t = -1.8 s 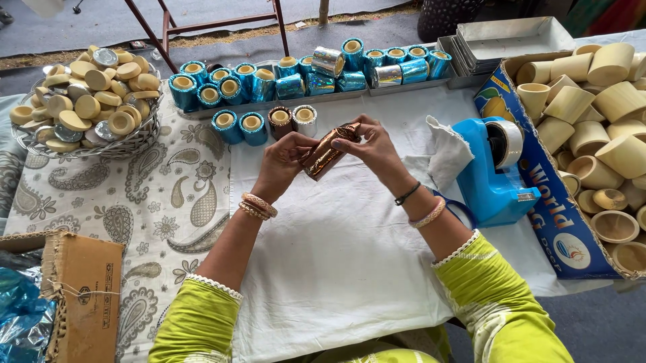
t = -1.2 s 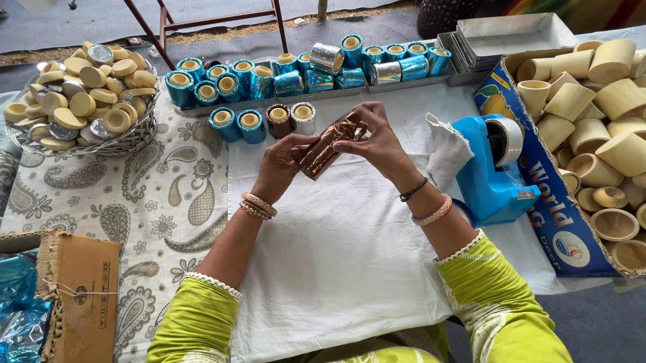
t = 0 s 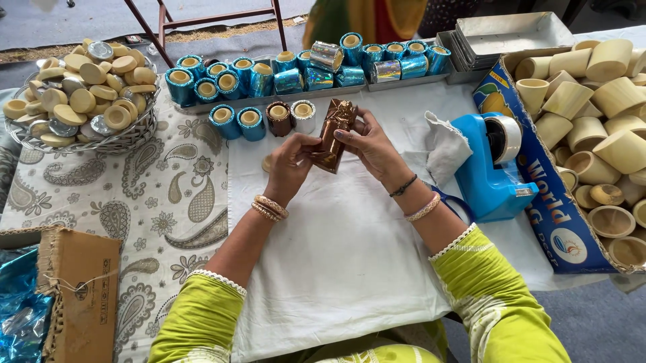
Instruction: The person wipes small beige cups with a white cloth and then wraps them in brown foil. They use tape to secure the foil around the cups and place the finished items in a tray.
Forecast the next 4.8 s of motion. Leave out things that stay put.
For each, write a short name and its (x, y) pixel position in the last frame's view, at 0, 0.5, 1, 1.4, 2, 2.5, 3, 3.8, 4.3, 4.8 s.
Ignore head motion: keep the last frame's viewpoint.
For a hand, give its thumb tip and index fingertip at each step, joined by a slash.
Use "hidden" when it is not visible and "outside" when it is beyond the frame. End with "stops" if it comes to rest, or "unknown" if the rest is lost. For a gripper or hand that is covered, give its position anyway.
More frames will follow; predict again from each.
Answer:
cup wrapped in brown foil: (334, 136) (329, 148) (326, 154) (323, 158) stops
left hand: (311, 153)/(316, 142) (321, 170)/(329, 134) (329, 170)/(320, 138) (318, 158)/(322, 133) (325, 160)/(319, 134) (324, 162)/(324, 151) (319, 151)/(316, 146) (316, 153)/(318, 133) (313, 148)/(320, 134) (315, 146)/(314, 137)
right hand: (340, 132)/(345, 110) (340, 128)/(343, 117) (346, 131)/(339, 130) (339, 149)/(337, 134) (327, 155)/(333, 134) (334, 147)/(335, 135) (322, 161)/(329, 139) (319, 160)/(328, 135) (330, 146)/(334, 134) (327, 150)/(326, 138)

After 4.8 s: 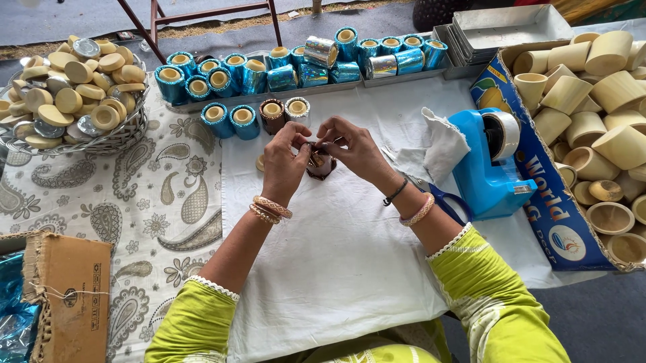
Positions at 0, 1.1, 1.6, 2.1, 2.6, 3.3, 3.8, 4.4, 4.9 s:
left hand: (310, 144)/(309, 135) (327, 169)/(313, 114) (322, 158)/(309, 125) (321, 155)/(311, 127) (318, 154)/(310, 128) (321, 150)/(319, 136) (319, 153)/(314, 134) (325, 158)/(314, 150) (325, 158)/(318, 153)
right hand: (322, 148)/(321, 136) (324, 149)/(321, 142) (323, 145)/(327, 144) (325, 141)/(326, 143) (324, 152)/(327, 144) (329, 148)/(328, 138) (337, 148)/(335, 132) (327, 141)/(328, 133) (324, 143)/(326, 131)

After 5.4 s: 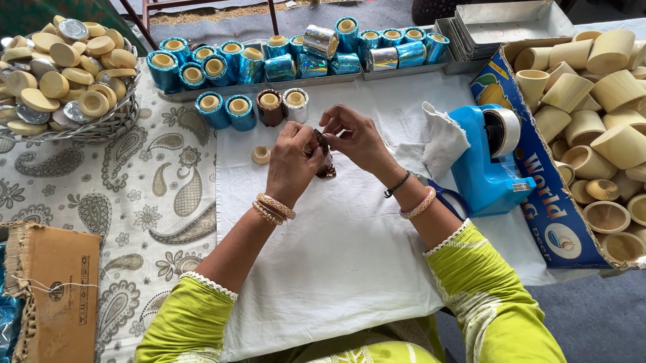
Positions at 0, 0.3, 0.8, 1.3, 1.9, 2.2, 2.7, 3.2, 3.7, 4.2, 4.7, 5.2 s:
left hand: (321, 148)/(312, 147) (319, 149)/(312, 146) (314, 148)/(319, 129) (318, 151)/(322, 136) (316, 149)/(319, 142) (315, 151)/(321, 142) (314, 146)/(319, 147) (310, 161)/(303, 146) (317, 154)/(319, 149) (321, 149)/(318, 137) (319, 152)/(307, 125) (319, 147)/(308, 122)
right hand: (322, 138)/(325, 125) (322, 139)/(324, 123) (323, 143)/(323, 128) (328, 148)/(329, 131) (325, 150)/(327, 133) (326, 151)/(328, 137) (330, 154)/(323, 143) (325, 157)/(321, 145) (322, 151)/(322, 139) (325, 151)/(325, 132) (326, 150)/(325, 139) (331, 153)/(317, 145)

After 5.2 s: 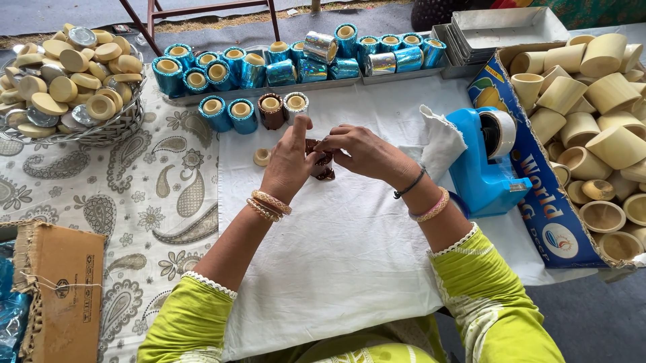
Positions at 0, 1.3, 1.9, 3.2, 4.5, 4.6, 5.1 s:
left hand: (318, 151)/(307, 127) (317, 151)/(315, 142) (311, 152)/(309, 145) (308, 155)/(314, 143) (311, 151)/(312, 149) (310, 151)/(312, 147) (313, 149)/(312, 138)
right hand: (330, 156)/(316, 149) (326, 151)/(322, 136) (322, 157)/(321, 144) stops

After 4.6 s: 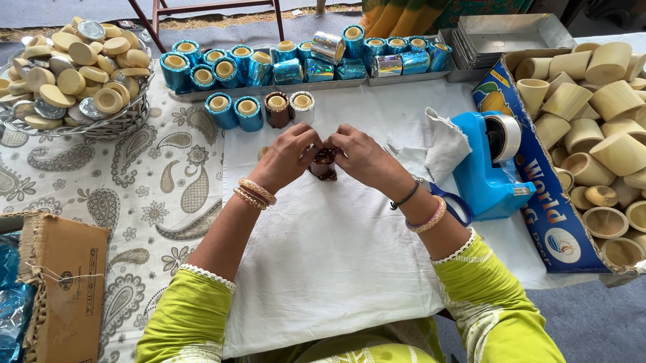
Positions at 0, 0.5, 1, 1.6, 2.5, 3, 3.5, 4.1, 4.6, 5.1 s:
piece of clear tape: hidden hidden hidden hidden hidden hidden hidden (515, 165) (522, 166) (521, 177)
left hand: (315, 150)/(317, 146) (319, 147)/(317, 137) (321, 147)/(318, 144) (316, 146)/(314, 142) (320, 168)/(319, 164) stops
right hand: (334, 153)/(328, 147) (335, 151)/(328, 146) (331, 143)/(332, 137) (328, 147)/(333, 138) (327, 148)/(332, 137) (392, 122)/(394, 116) (534, 164)/(529, 167) (522, 174)/(524, 173) (531, 175)/(531, 177) (529, 181)/(531, 182)

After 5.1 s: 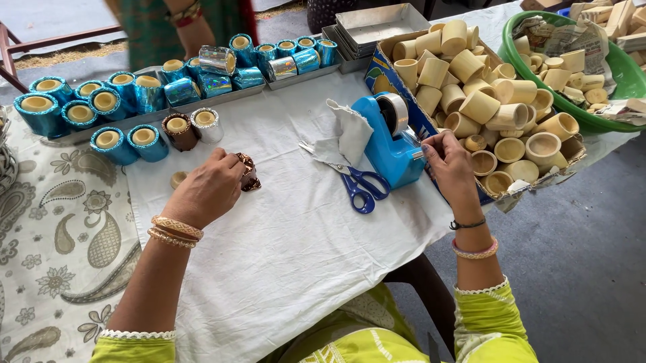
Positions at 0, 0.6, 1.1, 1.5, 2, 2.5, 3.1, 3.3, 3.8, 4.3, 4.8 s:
cup wrapped in brown foil: (246, 172) (248, 171) (247, 171) (246, 173) (247, 174) (246, 175) (248, 171) (249, 170) (236, 148) (237, 159) (242, 166)
piece of clear tape: (417, 143) (424, 160) (330, 157) (246, 155) hidden hidden hidden hidden hidden hidden hidden
left hand: (239, 182)/(237, 174) (238, 181)/(237, 177) (234, 188)/(239, 173) (225, 192)/(241, 174) (228, 193)/(239, 178) (242, 180)/(237, 163) (252, 181)/(242, 143) (255, 182)/(254, 145) (239, 167)/(219, 139) (251, 178)/(231, 142) (228, 167)/(237, 148)
right hand: (423, 145)/(425, 146) (426, 159)/(437, 158) (344, 177)/(354, 164) (243, 154)/(247, 139) (242, 159)/(235, 147) (246, 160)/(250, 144) (258, 140)/(256, 143) (267, 128)/(262, 139) (249, 168)/(236, 143) (255, 172)/(239, 144) (254, 156)/(242, 150)

